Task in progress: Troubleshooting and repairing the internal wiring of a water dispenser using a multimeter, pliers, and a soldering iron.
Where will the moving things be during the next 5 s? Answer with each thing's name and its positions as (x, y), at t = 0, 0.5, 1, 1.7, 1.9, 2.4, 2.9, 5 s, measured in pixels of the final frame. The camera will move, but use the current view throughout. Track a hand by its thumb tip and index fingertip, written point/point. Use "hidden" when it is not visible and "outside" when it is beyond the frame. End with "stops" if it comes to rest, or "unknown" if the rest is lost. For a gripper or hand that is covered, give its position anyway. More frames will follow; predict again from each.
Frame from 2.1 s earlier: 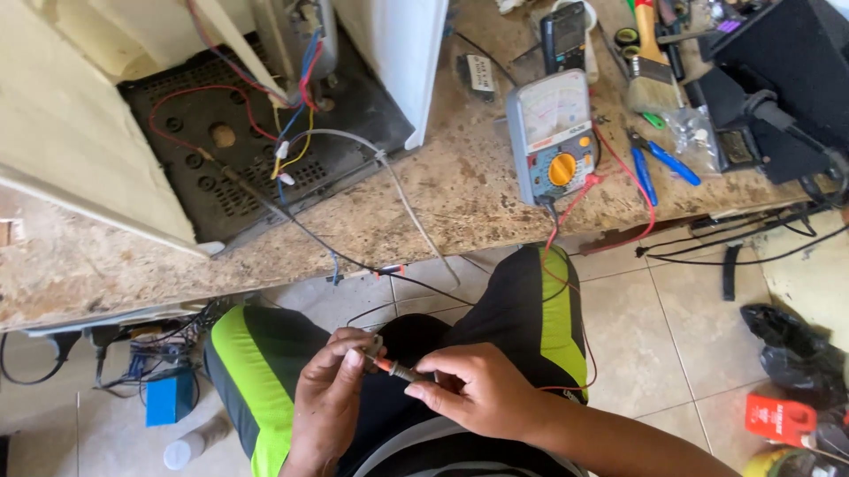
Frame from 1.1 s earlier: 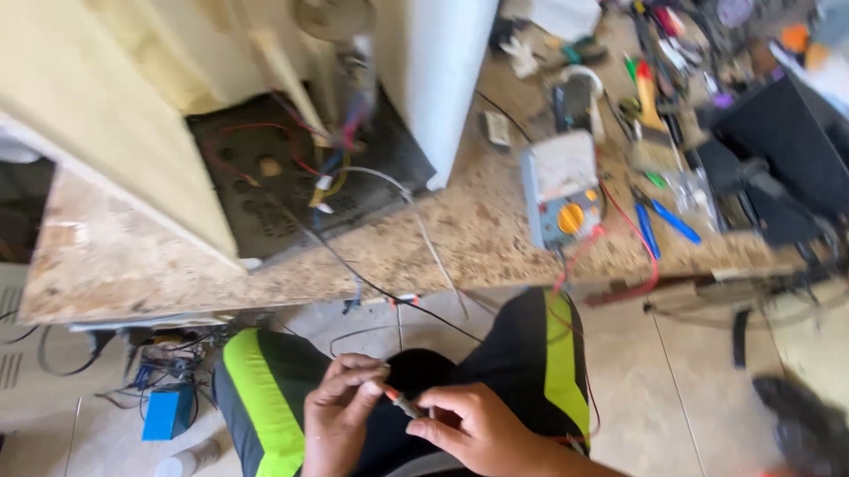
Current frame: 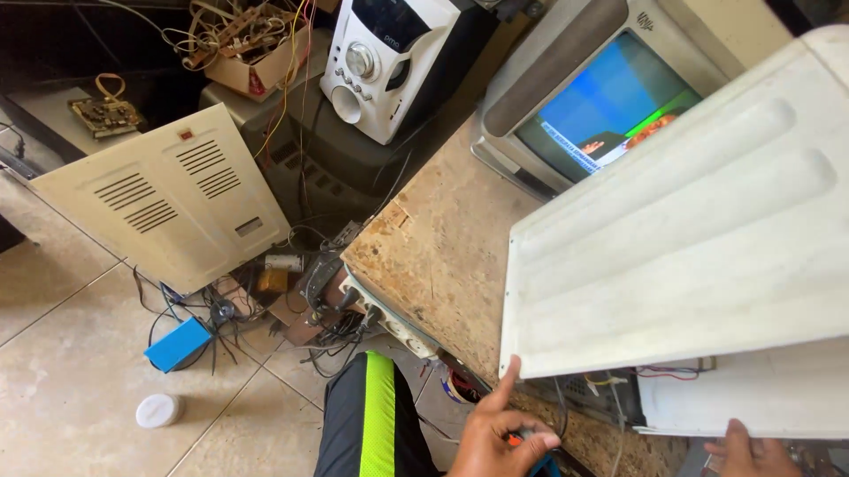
white water dispenser: (690, 252) (683, 287) (688, 282) (773, 293) (769, 292) (728, 312) stops
multimeter probe with red lead: hidden hidden hidden (555, 472) (568, 465) outside outside (267, 399)
gray power cord with plug: hidden hidden hidden (534, 429) (546, 400) (497, 437) (470, 445) (261, 329)
right hand: (733, 421)/(725, 444) (519, 430)/(552, 412) (733, 452)/(738, 463) (715, 424)/(706, 440) (712, 413)/(705, 440) outside/(742, 465) outside outside

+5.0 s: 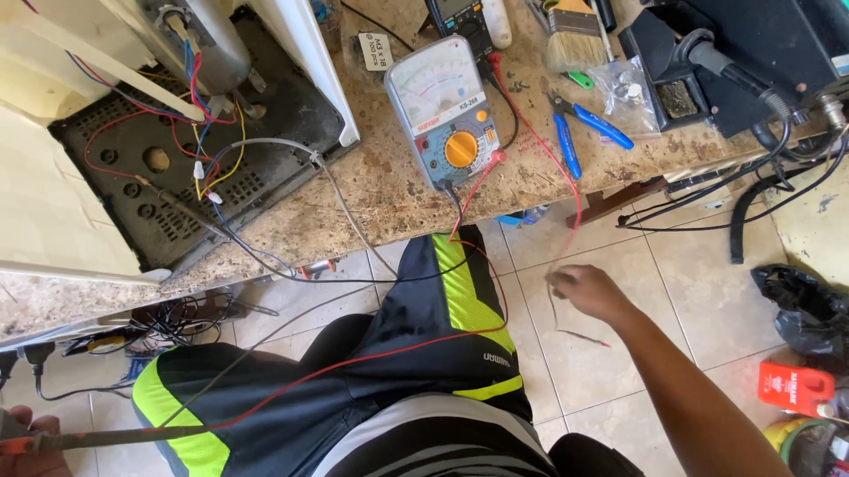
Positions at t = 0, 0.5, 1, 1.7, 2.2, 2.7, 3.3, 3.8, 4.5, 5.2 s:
multimeter probe with red lead: (113, 437) hidden hidden (327, 356) (304, 222) (293, 212) (307, 221) (312, 222) stops
gray power cord with plug: (13, 429) hidden hidden (285, 305) (232, 220) (230, 221) (243, 234) stops
right hand: (549, 277)/(550, 285) (497, 266)/(492, 258) (520, 280)/(526, 278) (329, 357)/(295, 360) (262, 213)/(255, 177) (241, 210)/(241, 197) (249, 220)/(256, 217) stops

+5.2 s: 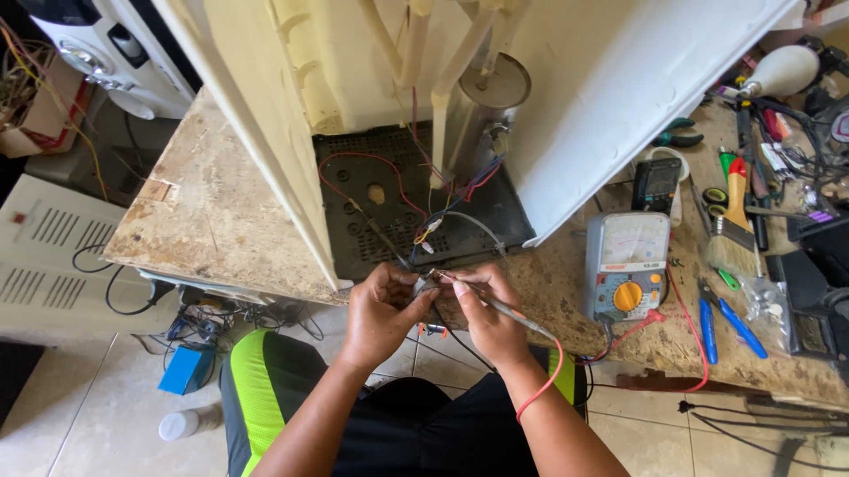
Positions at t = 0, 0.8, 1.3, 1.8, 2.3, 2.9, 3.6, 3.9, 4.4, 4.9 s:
multimeter probe with red lead: (504, 309) (504, 361) (498, 371) (551, 386) (580, 386) (635, 389) (649, 406) (628, 394) (631, 401) (609, 404)
multimeter probe with black lead: (381, 235) (449, 294) (446, 306) (472, 308) (490, 315) (539, 311) (558, 321) (540, 319) (543, 319) (522, 327)
gray power cord with plug: (423, 284) (384, 279) (383, 273) (391, 275) (400, 290) (391, 282) (303, 365) (168, 450) (196, 471) hidden
left hand: (430, 296)/(411, 284) (407, 265)/(389, 259) (399, 261)/(388, 249) (415, 274)/(403, 266) (429, 298)/(417, 289) (421, 285)/(409, 283) (327, 351)/(322, 345) (204, 421)/(194, 427) (202, 425)/(208, 431) (222, 410)/(208, 405)
right hand: (456, 284)/(458, 282) (466, 322)/(474, 314) (460, 336)/(473, 335) (507, 344)/(521, 347) (530, 347)/(541, 348) (578, 347)/(589, 348) (591, 351)/(605, 356) (573, 346)/(587, 351) (576, 346)/(594, 353) (550, 360)/(562, 358)

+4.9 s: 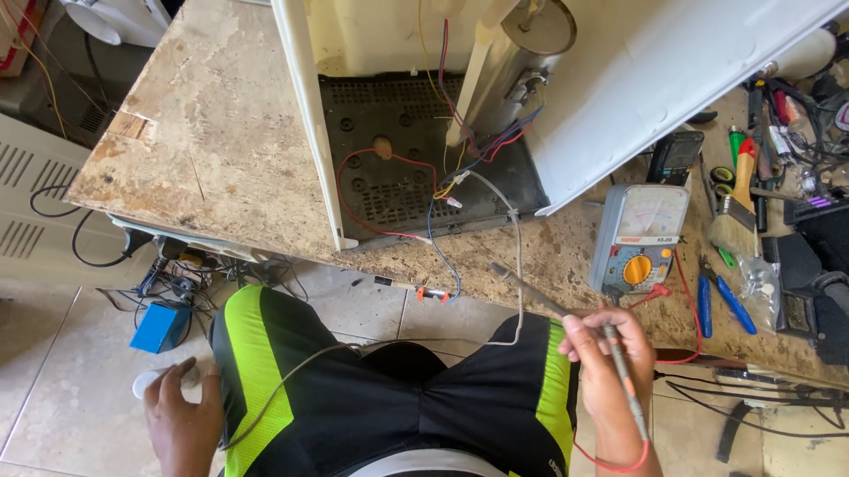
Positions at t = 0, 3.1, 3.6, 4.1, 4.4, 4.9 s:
multimeter probe with red lead: (624, 374) hidden hidden hidden (660, 253) (683, 291)
multimeter probe with black lead: (536, 295) hidden hidden hidden (663, 236) (692, 250)
right hand: (564, 329)/(577, 328) (622, 233)/(634, 221) unknown

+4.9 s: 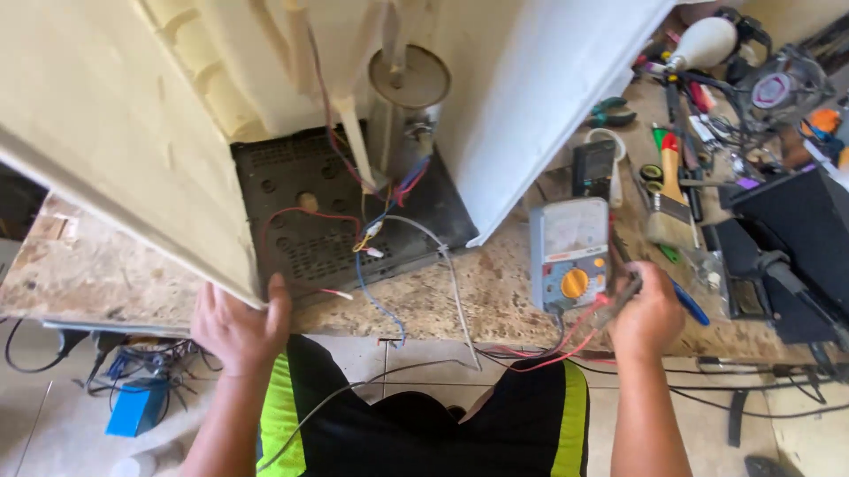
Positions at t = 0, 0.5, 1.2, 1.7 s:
multimeter probe with red lead: (621, 297) (631, 303) stops
left hand: (276, 282)/(242, 278) (275, 280)/(240, 266) (280, 282)/(244, 259) (280, 280)/(253, 275)
right hand: (625, 275)/(631, 269) (637, 284)/(638, 270) stops

